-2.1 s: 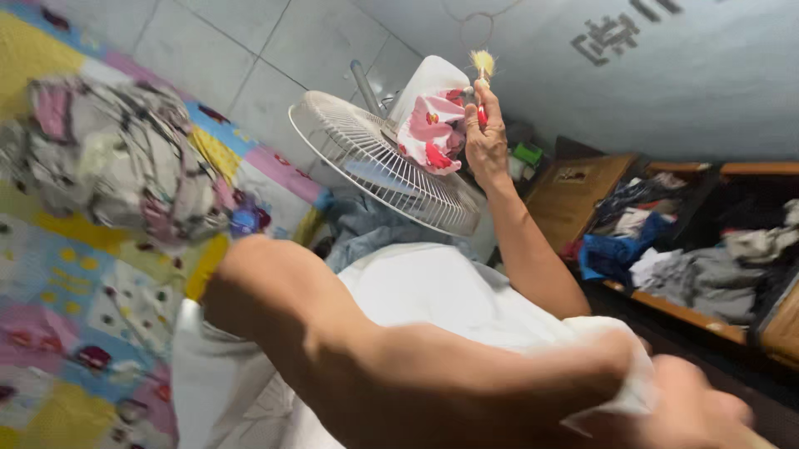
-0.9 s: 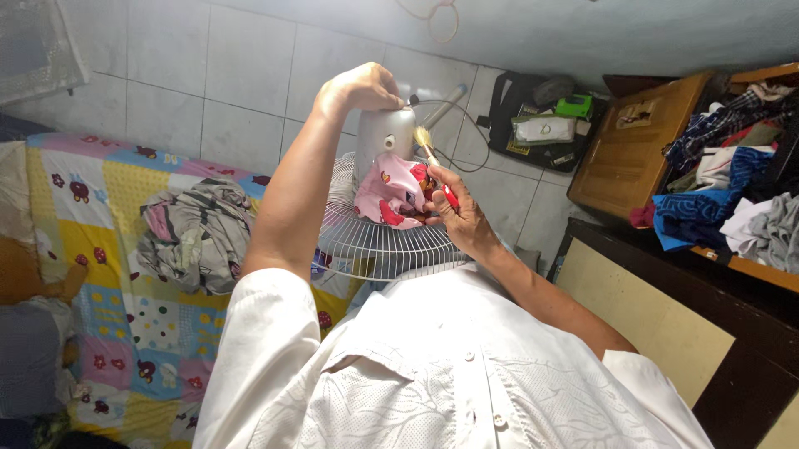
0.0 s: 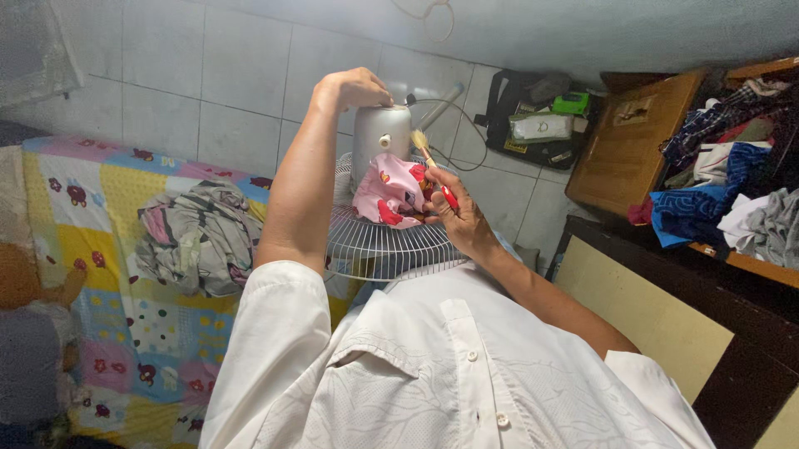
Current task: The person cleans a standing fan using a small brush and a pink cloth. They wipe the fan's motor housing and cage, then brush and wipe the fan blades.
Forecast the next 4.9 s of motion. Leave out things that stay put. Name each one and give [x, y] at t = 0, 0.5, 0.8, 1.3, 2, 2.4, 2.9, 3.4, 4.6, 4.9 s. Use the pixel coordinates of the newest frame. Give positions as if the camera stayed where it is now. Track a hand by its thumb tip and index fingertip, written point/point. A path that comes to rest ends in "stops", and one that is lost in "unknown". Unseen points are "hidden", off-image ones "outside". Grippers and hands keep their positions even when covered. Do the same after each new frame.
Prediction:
white standing fan: [385, 187] [383, 179] [373, 168] [373, 168] [381, 239] [375, 235] [377, 240] [374, 231] [388, 221] [388, 217]
small brush with red-tipped handle: [433, 167] [434, 162] [436, 168] [404, 202] [434, 229] [390, 228] [417, 235] [441, 212] [435, 164] [435, 163]
pink patterned cloth: [392, 191] [395, 186] [397, 188] [302, 274] [313, 256] [315, 252] [318, 254] [307, 240] [317, 236] [315, 233]
left hand: [387, 105]/[388, 101] [402, 90]/[391, 89] [393, 215]/[383, 199] [275, 304]/[268, 308] [340, 282]/[327, 276] [341, 282]/[328, 273] [345, 279]/[331, 278] [326, 276]/[317, 274] stops
right hand: [438, 196]/[430, 171] [441, 194]/[433, 167] [449, 189]/[437, 165] [408, 222]/[405, 208] [414, 219]/[427, 220] [382, 226]/[387, 223] [399, 232]/[405, 226] [455, 194]/[454, 198] [438, 151]/[439, 156] [444, 151]/[444, 157]

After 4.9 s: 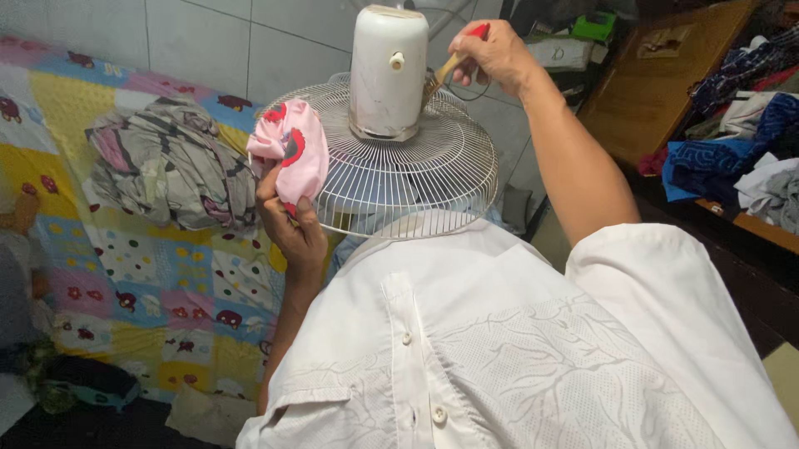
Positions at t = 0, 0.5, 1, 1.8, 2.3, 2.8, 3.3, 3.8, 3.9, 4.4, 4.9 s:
white standing fan: [382, 135] [389, 132] [405, 122] [402, 131] [367, 145] [359, 175] [349, 142] [357, 144] [359, 145] [367, 144] [354, 169]
small brush with red-tipped handle: [449, 65] [501, 90] [527, 98] [442, 77] [442, 68] [285, 79] [328, 42] [310, 34] [322, 38] [302, 45] [281, 97]
pink patterned cloth: [290, 150] [294, 146] [304, 138] [305, 155] [283, 164] [283, 176] [289, 154] [290, 148] [292, 145] [296, 150] [281, 176]
left hand: [305, 200]/[296, 195] [305, 198]/[296, 194] [308, 188]/[300, 188] [315, 195]/[305, 186] [293, 207]/[266, 191] [315, 210]/[290, 188] [371, 218]/[301, 167] [373, 215]/[306, 160] [373, 215]/[307, 160] [369, 212]/[307, 153] [362, 231]/[284, 190]
right hand: [462, 48]/[461, 57] [525, 64]/[520, 74] [524, 82]/[529, 90] [449, 60]/[447, 65] [464, 66]/[454, 61] [269, 66]/[286, 68] [304, 42]/[319, 41] [303, 24]/[315, 26] [315, 35]/[323, 28] [290, 31]/[298, 37] [279, 82]/[293, 83]

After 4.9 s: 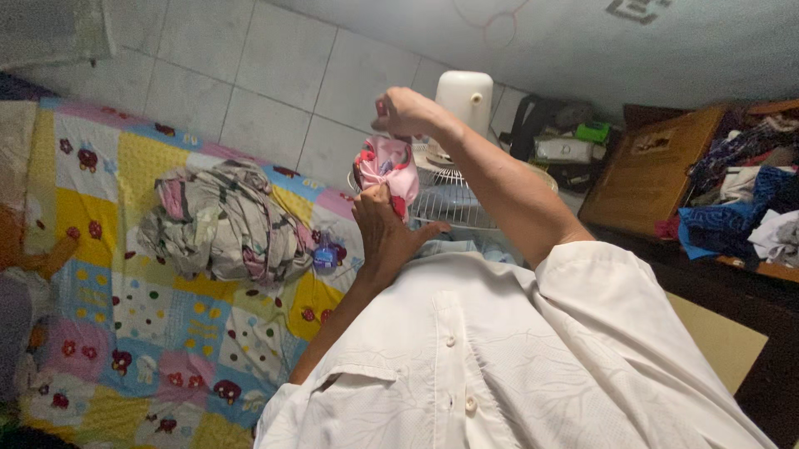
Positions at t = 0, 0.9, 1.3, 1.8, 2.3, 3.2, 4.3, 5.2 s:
white standing fan: [452, 172] [432, 174] [423, 174] [431, 174] [436, 173] [442, 166] [459, 155] [464, 150]
small brush with red-tipped handle: [383, 122] [390, 137] [381, 131] [400, 139] [404, 144] [482, 141] [512, 152] [551, 144]
pink patterned cloth: [387, 172] [367, 212] [369, 211] [371, 212] [371, 208] [368, 210] [364, 198] [363, 191]
left hand: [448, 231]/[387, 185] [374, 210]/[377, 225] [379, 211]/[381, 225] [377, 210]/[382, 219] [379, 210]/[381, 221] [377, 206]/[375, 217] [367, 196]/[370, 196] [371, 206]/[371, 196]
right hand: [386, 110]/[395, 113] [380, 109]/[384, 113] [384, 99]/[390, 110] [402, 113]/[409, 122] [405, 120]/[410, 126] [489, 130]/[486, 128] [525, 141]/[520, 147] [560, 129]/[555, 138]

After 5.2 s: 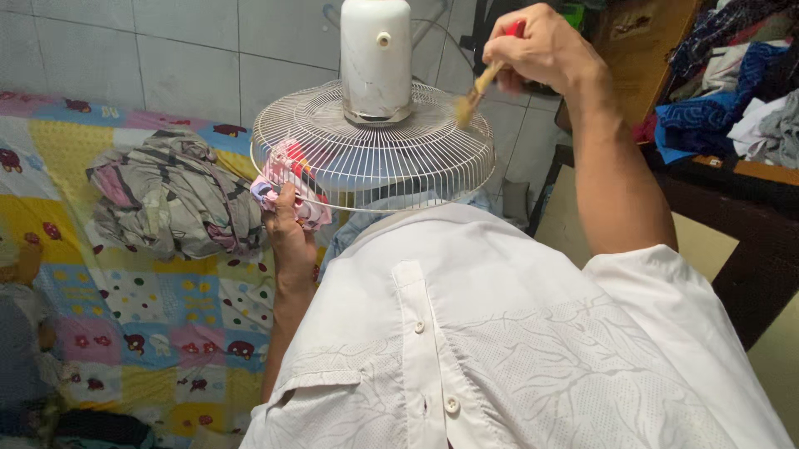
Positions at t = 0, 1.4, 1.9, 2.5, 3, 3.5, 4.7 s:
white standing fan: [375, 122] [410, 98] [357, 133] [352, 180] [352, 180] [353, 177] [352, 204]
small brush with red-tipped handle: [487, 75] [473, 59] [459, 100] [434, 242] [434, 222] [447, 226] [422, 192]
pink patterned cloth: [290, 182] [289, 183] [310, 206] [318, 215] [386, 187] [418, 142] [445, 149]
left hand: [303, 196]/[301, 183] [279, 181]/[288, 168] [301, 204]/[313, 215] [323, 233]/[341, 240] [374, 189]/[385, 203] [414, 171]/[421, 145] [358, 187]/[339, 168]
right hand: [494, 55]/[491, 67] [488, 39]/[486, 49] [466, 88]/[465, 92] [454, 281]/[441, 265] [441, 244]/[435, 226] [440, 235]/[443, 217] [462, 153]/[459, 145]

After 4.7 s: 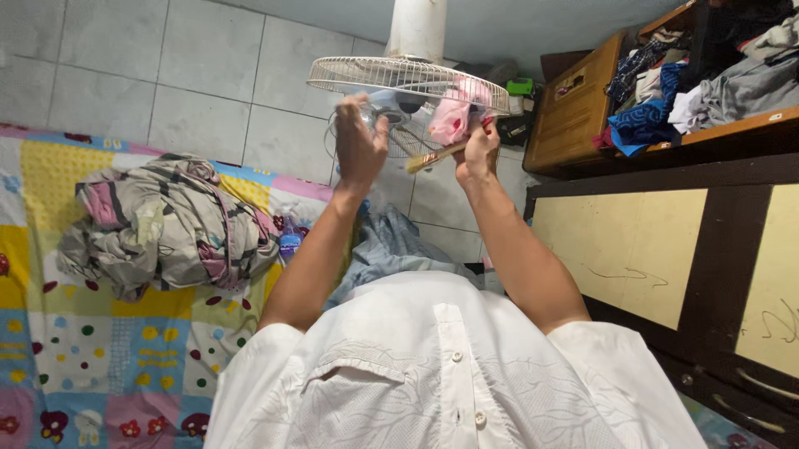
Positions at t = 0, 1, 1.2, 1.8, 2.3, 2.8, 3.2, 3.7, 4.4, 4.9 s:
white standing fan: [409, 75] [410, 86] [411, 84] [415, 74] [419, 79] [415, 78] [420, 73] [424, 53] [415, 1] [432, 13]
small brush with red-tipped handle: [437, 156] [432, 162] [437, 161] [389, 157] [410, 153] [434, 158] [437, 160] hidden hidden [411, 72]
pink patterned cloth: [458, 112] [447, 111] [472, 113] [425, 97] [428, 85] [442, 88] [466, 104] [497, 78] outside [440, 5]
left hand: [391, 120]/[378, 96] [405, 120]/[420, 104] [396, 113]/[404, 98] [389, 115]/[399, 87] [356, 107]/[372, 89] [358, 118]/[337, 93] [409, 96]/[394, 49] [404, 60]/[385, 38] outside outside
right hand: [474, 113]/[470, 109] [454, 128]/[455, 124] [464, 121]/[458, 121] [411, 104]/[410, 100] [408, 96]/[408, 89] [421, 106]/[419, 95] [460, 103]/[457, 100] [492, 69]/[503, 69] outside outside

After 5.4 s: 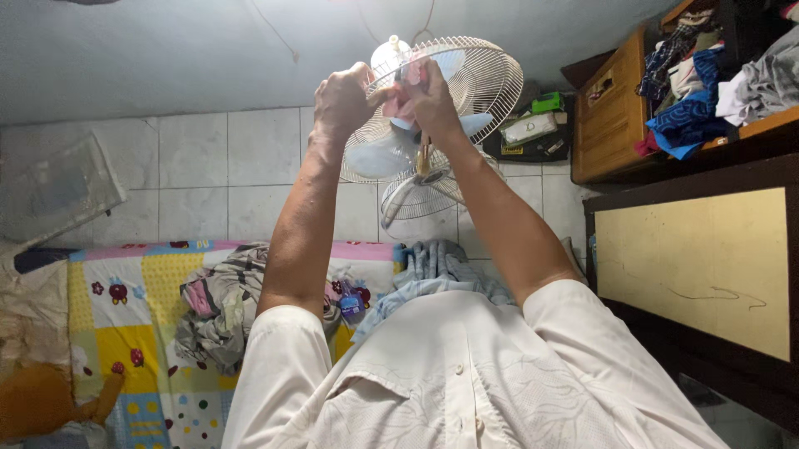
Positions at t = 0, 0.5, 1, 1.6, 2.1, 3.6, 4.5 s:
small brush with red-tipped handle: [423, 155] hidden hidden hidden [532, 155] hidden hidden
pink patterned cloth: [409, 90] [426, 69] [444, 62] [445, 96] [494, 89] [495, 88] [431, 82]
left hand: [395, 94]/[369, 81] [385, 87]/[370, 82] [382, 85]/[371, 76] [379, 83]/[372, 76] [380, 83]/[372, 77] [371, 89]/[365, 83] [387, 95]/[367, 85]
right hand: [405, 79]/[409, 71] [421, 79]/[436, 59] [411, 87]/[418, 72] [409, 116]/[423, 86] [477, 106]/[477, 102] [488, 93]/[487, 92] [434, 80]/[439, 83]

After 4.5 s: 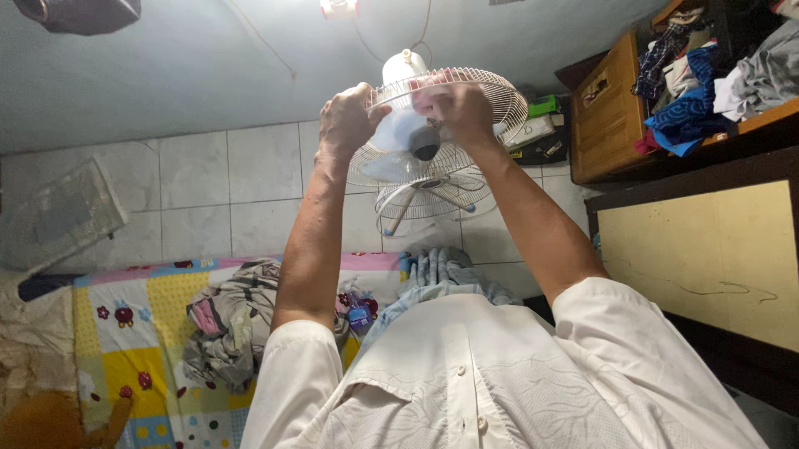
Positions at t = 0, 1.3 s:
pink patterned cloth: [432, 94] [472, 94]
right hand: [435, 92]/[440, 95] [472, 85]/[467, 79]

